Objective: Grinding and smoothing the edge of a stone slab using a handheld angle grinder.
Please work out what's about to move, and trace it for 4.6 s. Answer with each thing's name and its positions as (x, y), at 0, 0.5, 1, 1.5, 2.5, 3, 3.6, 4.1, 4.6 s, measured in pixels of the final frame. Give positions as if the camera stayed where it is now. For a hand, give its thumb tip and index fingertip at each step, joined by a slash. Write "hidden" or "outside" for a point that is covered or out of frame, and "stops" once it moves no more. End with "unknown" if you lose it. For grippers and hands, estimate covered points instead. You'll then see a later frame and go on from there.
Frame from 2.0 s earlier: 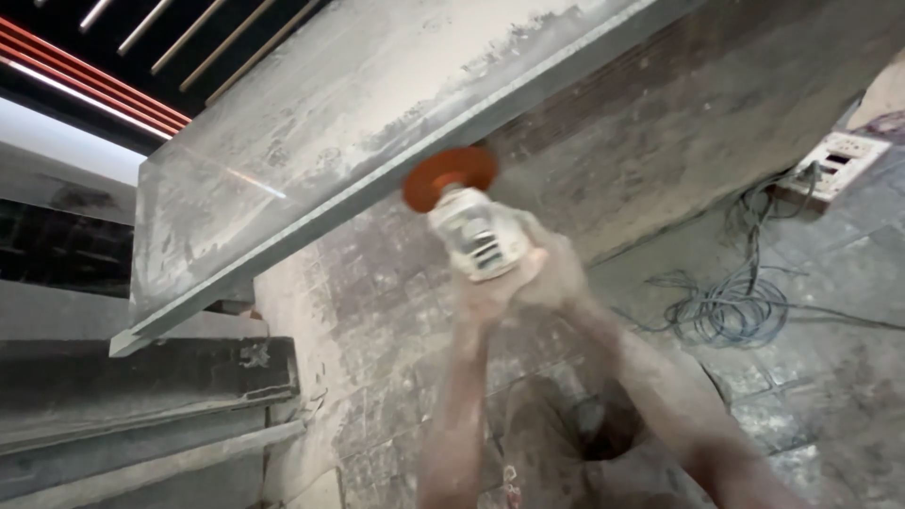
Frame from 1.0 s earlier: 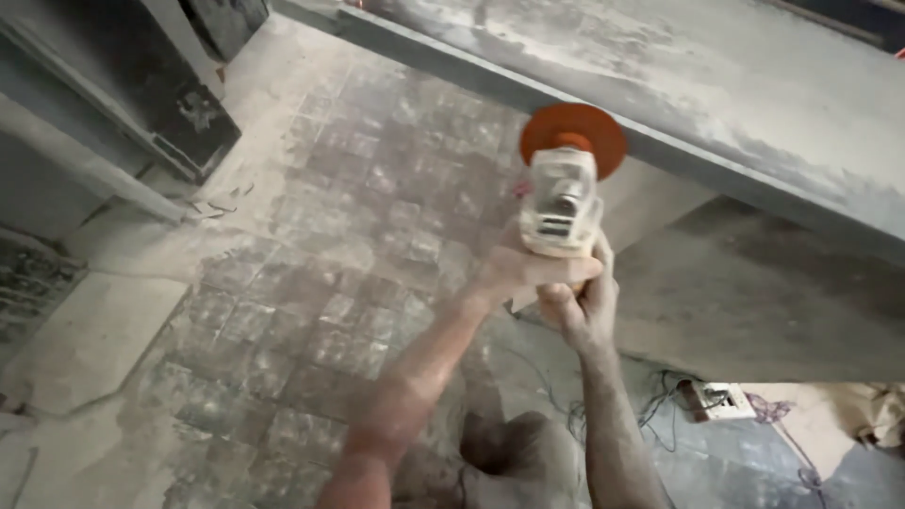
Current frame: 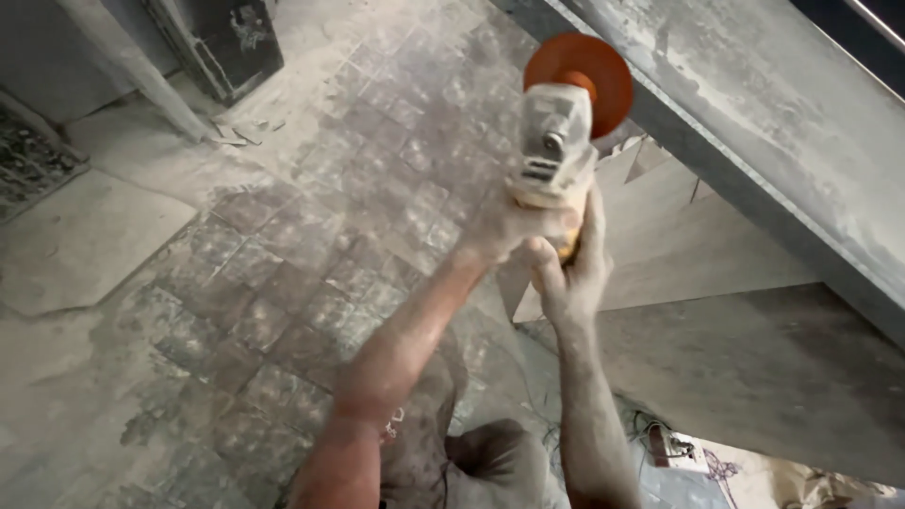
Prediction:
yellow angle grinder with orange disc: (556, 158) (528, 136) (516, 118) (524, 134) (694, 255) (625, 208) (650, 224) (771, 357) (756, 338)
left hand: (577, 218)/(587, 163) (545, 195)/(557, 153) (535, 182)/(544, 160) (546, 191)/(554, 151) (707, 309)/(726, 256) (735, 346)/(761, 290) (773, 371)/(790, 325) (788, 415)/(794, 366) (800, 409)/(814, 356)
right hand: (528, 238)/(593, 183) (503, 219)/(568, 162) (493, 204)/(560, 141) (511, 214)/(575, 152) (664, 311)/(706, 260) (607, 272)/(664, 231) (628, 279)/(692, 240) (717, 385)/(717, 359) (730, 383)/(755, 346)

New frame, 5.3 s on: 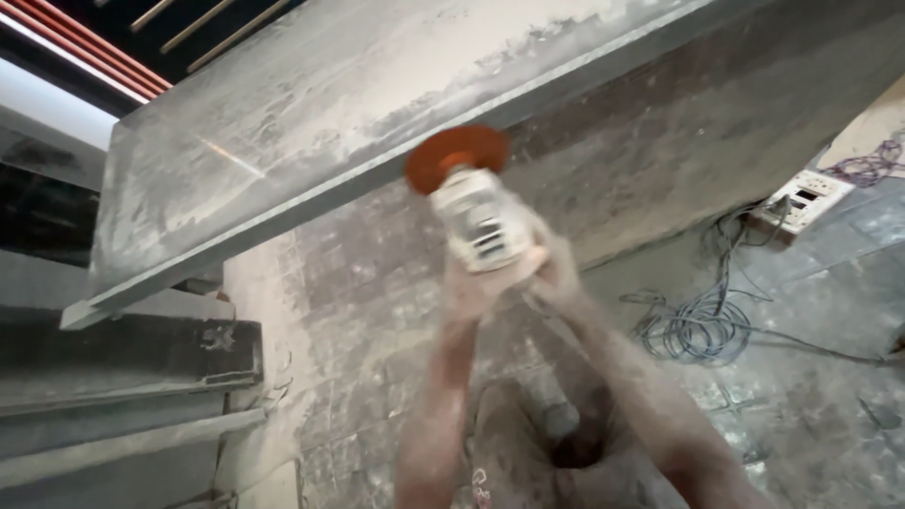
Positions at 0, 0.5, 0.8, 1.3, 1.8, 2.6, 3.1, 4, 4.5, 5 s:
yellow angle grinder with orange disc: (482, 225) (518, 193) (434, 231) (751, 126) (532, 203) (545, 201) (543, 202) (581, 186) (583, 186) (561, 204)
left hand: (556, 255)/(541, 221) (578, 226)/(550, 183) (489, 256)/(468, 213) (774, 184)/(718, 123) (595, 231)/(581, 211) (619, 226)/(597, 191) (625, 222)/(606, 190) (642, 221)/(615, 187) (652, 220)/(623, 185) (650, 225)/(622, 188)
right hand: (517, 272)/(517, 225) (546, 243)/(530, 208) (475, 276)/(483, 203) (595, 233)/(586, 201) (546, 252)/(551, 185) (568, 239)/(564, 177) (587, 260)/(572, 218) (574, 241)/(561, 205) (576, 252)/(561, 219) (578, 251)/(569, 204)

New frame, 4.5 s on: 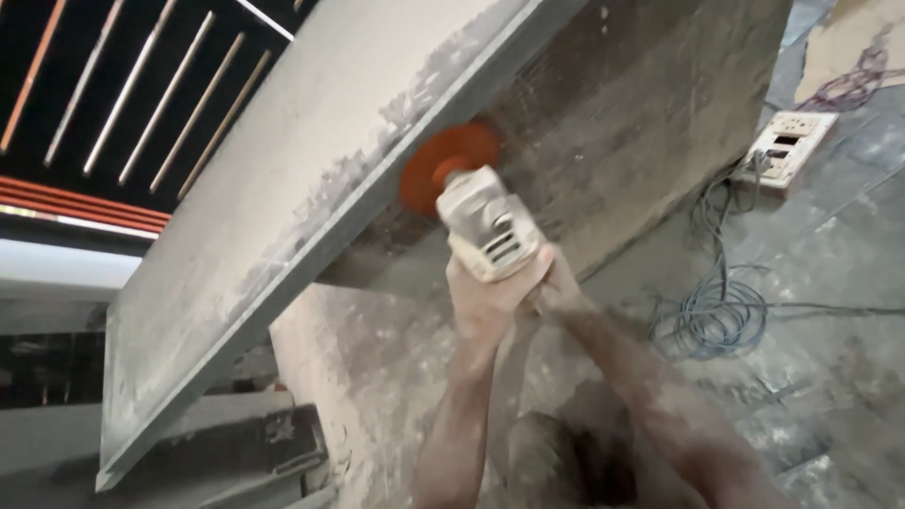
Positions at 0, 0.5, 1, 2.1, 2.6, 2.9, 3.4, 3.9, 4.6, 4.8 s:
yellow angle grinder with orange disc: (489, 230) (471, 255) (474, 251) (537, 242) (512, 257) (480, 275) (472, 283) (431, 309) (353, 384) (358, 391)
left hand: (540, 258)/(509, 229) (539, 263)/(510, 232) (537, 267)/(508, 236) (567, 284)/(542, 233) (532, 303)/(505, 254) (517, 310)/(489, 259) (491, 331)/(458, 273) (445, 364)/(422, 312) (355, 433)/(367, 368) (360, 437)/(374, 369)
right hand: (514, 287)/(497, 257) (512, 288)/(497, 243) (529, 293)/(518, 237) (565, 289)/(554, 241) (545, 292)/(539, 248) (523, 307)/(512, 254) (508, 320)/(504, 270) (464, 363)/(468, 312) (385, 464)/(384, 345) (379, 471)/(382, 352)

